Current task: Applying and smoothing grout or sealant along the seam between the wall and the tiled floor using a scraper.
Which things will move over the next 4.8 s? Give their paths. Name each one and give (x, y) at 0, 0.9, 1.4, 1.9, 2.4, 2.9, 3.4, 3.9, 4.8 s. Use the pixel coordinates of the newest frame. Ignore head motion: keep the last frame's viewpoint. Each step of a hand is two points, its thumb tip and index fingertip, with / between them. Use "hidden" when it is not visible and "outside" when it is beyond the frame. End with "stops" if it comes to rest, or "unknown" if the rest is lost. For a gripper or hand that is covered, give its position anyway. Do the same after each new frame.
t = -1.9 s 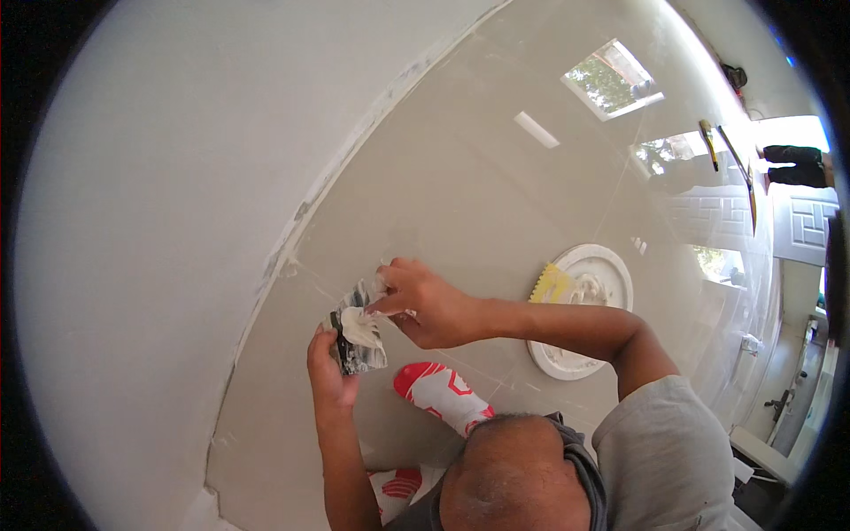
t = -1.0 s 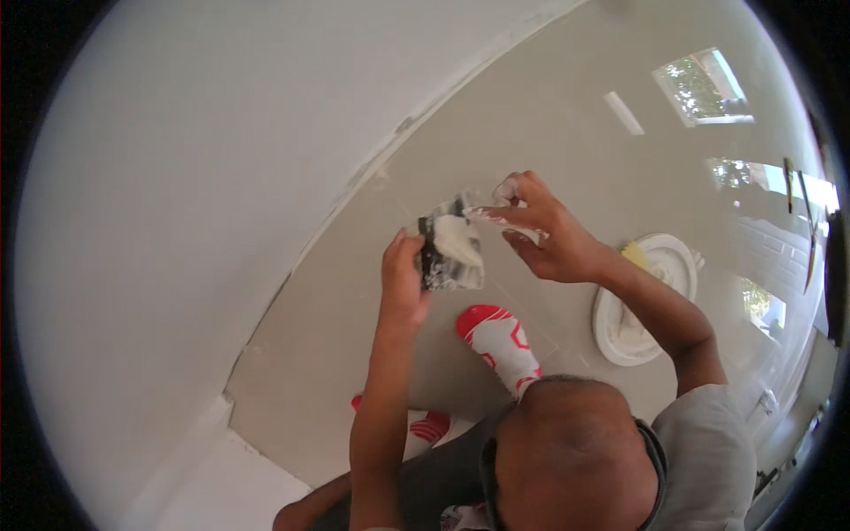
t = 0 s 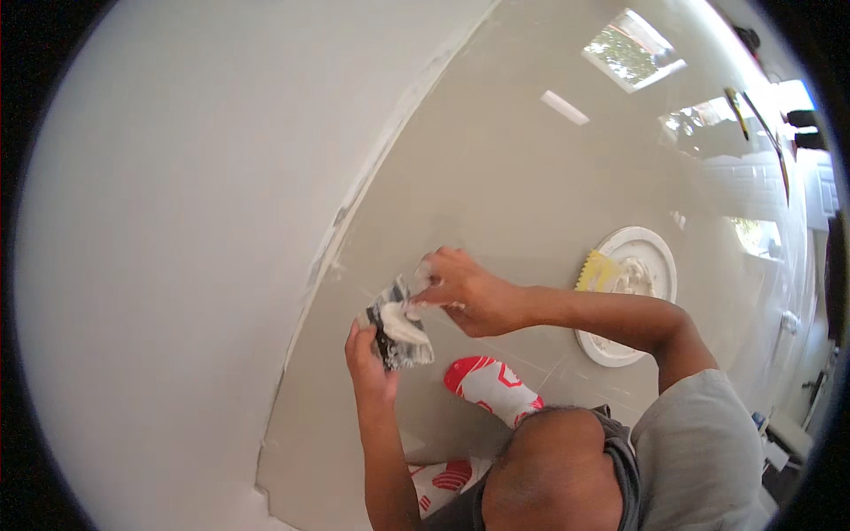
metal scraper with black handle: (397, 329) (363, 340) (362, 340) (367, 337) (378, 335) (351, 370) (354, 365) (360, 352) (338, 357)
left hand: (372, 325)/(378, 305) (341, 336)/(348, 327) (340, 341)/(345, 325) (344, 336)/(350, 324) (361, 336)/(370, 330) (338, 374)/(342, 368) (341, 366)/(349, 363) (345, 352)/(352, 346) (314, 342)/(329, 326)
right hand: (450, 302)/(417, 300) (462, 69)/(470, 53) (463, 73)/(470, 55) (428, 118)/(432, 98) (419, 324)/(378, 311) (385, 213)/(358, 226) (434, 124)/(417, 136) (504, 33)/(486, 36) (493, 203)/(478, 171)

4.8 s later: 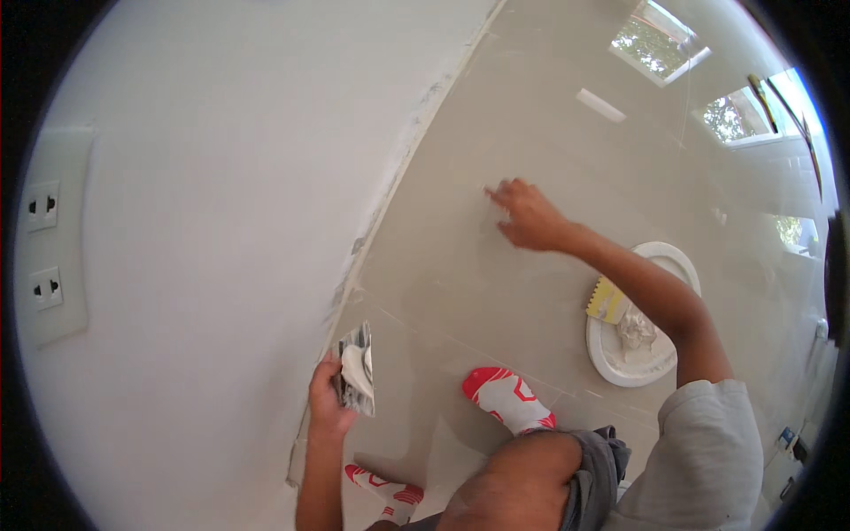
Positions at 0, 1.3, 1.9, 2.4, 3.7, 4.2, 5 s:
metal scraper with black handle: (355, 372) (342, 428) (348, 421) (327, 423) (322, 434) (320, 437) (341, 422)
yellow notched plastic spreader: (608, 301) (608, 301) (608, 301) (608, 301) (609, 277) (631, 348) (349, 435)
left hand: (333, 358)/(348, 344) (321, 422)/(328, 410) (329, 413)/(341, 403) (318, 419)/(326, 417) (302, 433)/(310, 426) (299, 429)/(308, 420) (323, 418)/(327, 414)
right hand: (504, 224)/(488, 193) (395, 382)/(381, 369) (392, 431)/(377, 403) (395, 459)/(376, 444) (632, 287)/(621, 263) (641, 353)/(639, 341) (374, 438)/(356, 435)

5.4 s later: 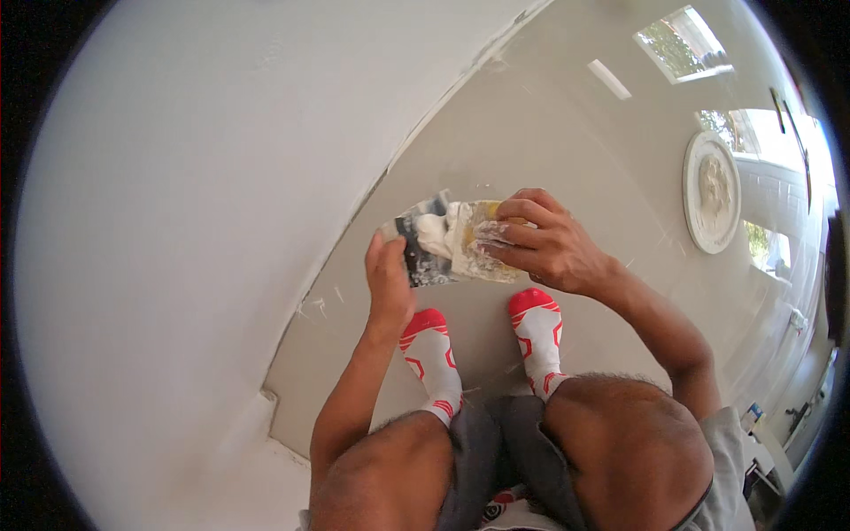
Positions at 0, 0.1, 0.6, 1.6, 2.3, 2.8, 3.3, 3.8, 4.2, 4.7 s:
metal scraper with black handle: (425, 242) (401, 245) (381, 266) (379, 267) (433, 228) (401, 230) (391, 239) (404, 263) (399, 267) (344, 313)
yellow notched plastic spreader: (486, 240) (508, 201) (488, 86) (543, 45) (536, 134) (580, 46) (563, 26) (488, 200) (399, 254) (373, 213)
left hand: (396, 240)/(401, 230) (378, 247)/(382, 236) (356, 265)/(365, 247) (354, 263)/(362, 244) (402, 215)/(402, 203) (374, 224)/(375, 207) (364, 232)/(367, 215) (382, 258)/(393, 245) (367, 254)/(375, 242) (321, 317)/(326, 303)
right hand: (525, 245)/(496, 240) (528, 214)/(503, 205) (488, 126)/(477, 115) (532, 72)/(532, 69) (548, 185)/(526, 166) (557, 95)/(542, 82) (563, 62)/(555, 59) (499, 251)/(472, 238) (472, 237)/(442, 230) (421, 220)/(404, 206)

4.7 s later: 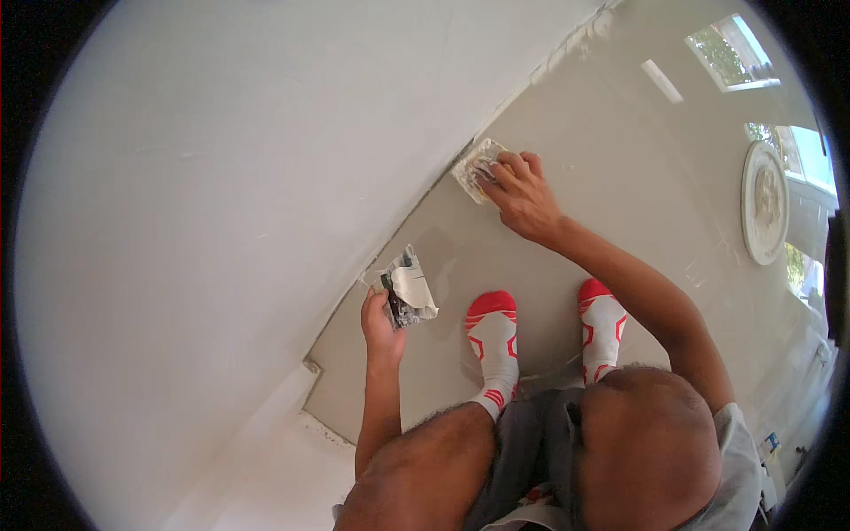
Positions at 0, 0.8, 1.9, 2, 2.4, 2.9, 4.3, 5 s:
metal scraper with black handle: (408, 288) (419, 294) (423, 360) (417, 359) (370, 355) (358, 351) (374, 320) (376, 324)
yellow notched plastic spreader: (481, 171) (447, 222) (533, 225) (531, 234) (388, 281) (390, 270) (417, 267) (418, 224)
left hand: (383, 291)/(390, 276) (393, 293)/(403, 282) (400, 354)/(408, 333) (393, 355)/(400, 335) (349, 357)/(353, 339) (340, 351)/(348, 337) (355, 320)/(356, 304) (355, 325)/(359, 309)
right hand: (500, 198)/(484, 181) (475, 243)/(461, 229) (577, 233)/(542, 225) (569, 232)/(531, 228) (404, 304)/(389, 290) (390, 311)/(392, 305) (430, 289)/(422, 277) (424, 256)/(426, 250)

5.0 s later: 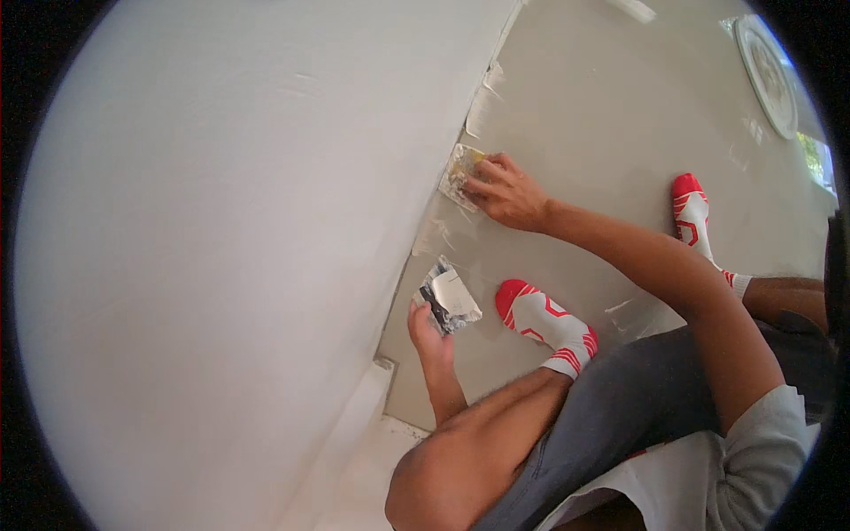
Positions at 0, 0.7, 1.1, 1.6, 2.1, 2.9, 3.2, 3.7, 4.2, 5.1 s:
metal scraper with black handle: (448, 297) (456, 280) (466, 265) (449, 275) (454, 266) (455, 261) (459, 261) (440, 271) (440, 279) (422, 331)
yellow notched plastic spreader: (465, 175) (416, 254) (463, 257) (452, 158) (470, 248) (474, 259) (491, 250) (460, 150) (463, 86) (459, 56)
left hand: (426, 305)/(425, 287) (437, 286)/(443, 272) (435, 266)/(434, 252) (422, 283)/(421, 265) (431, 277)/(432, 258) (451, 284)/(450, 267) (438, 268)/(445, 250) (418, 281)/(411, 259) (418, 288)/(415, 267) (409, 334)/(412, 323)
right hand: (482, 207)/(482, 201) (485, 243)/(467, 237) (533, 234)/(502, 236) (485, 170)/(471, 158) (534, 236)/(514, 231) (523, 257)/(506, 242) (549, 237)/(523, 233) (517, 160)/(501, 147) (505, 108)/(502, 99) (503, 74)/(502, 63)

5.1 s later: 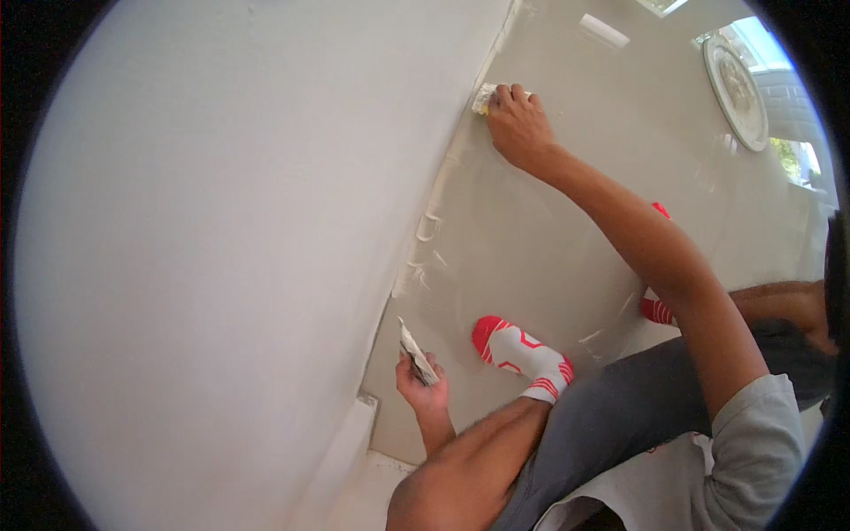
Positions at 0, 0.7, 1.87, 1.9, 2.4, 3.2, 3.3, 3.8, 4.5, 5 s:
metal scraper with black handle: (416, 354) (398, 382) (477, 298) (493, 282) (507, 281) (465, 347) (465, 347) (462, 348) (459, 349) (464, 331)
yellow notched plastic spreader: (491, 101) (425, 285) (749, 137) (767, 139) (761, 126) (761, 126) (761, 126) (761, 126) (761, 126) hidden
left hand: (403, 358)/(406, 347) (383, 386)/(390, 379) (452, 308)/(462, 295) (459, 299)/(468, 287) (482, 286)/(480, 267) (450, 358)/(449, 344) (450, 358)/(450, 344) (450, 359)/(446, 341) (444, 359)/(447, 348) (447, 342)/(450, 329)
right hand: (502, 119)/(501, 110) (416, 311)/(420, 305) (740, 138)/(738, 138) (744, 137)/(741, 135) (560, 227)/(528, 221) (462, 236)/(438, 240) (463, 230)/(443, 231) (463, 205)/(457, 210) (459, 229)/(438, 233) (499, 150)/(487, 148)

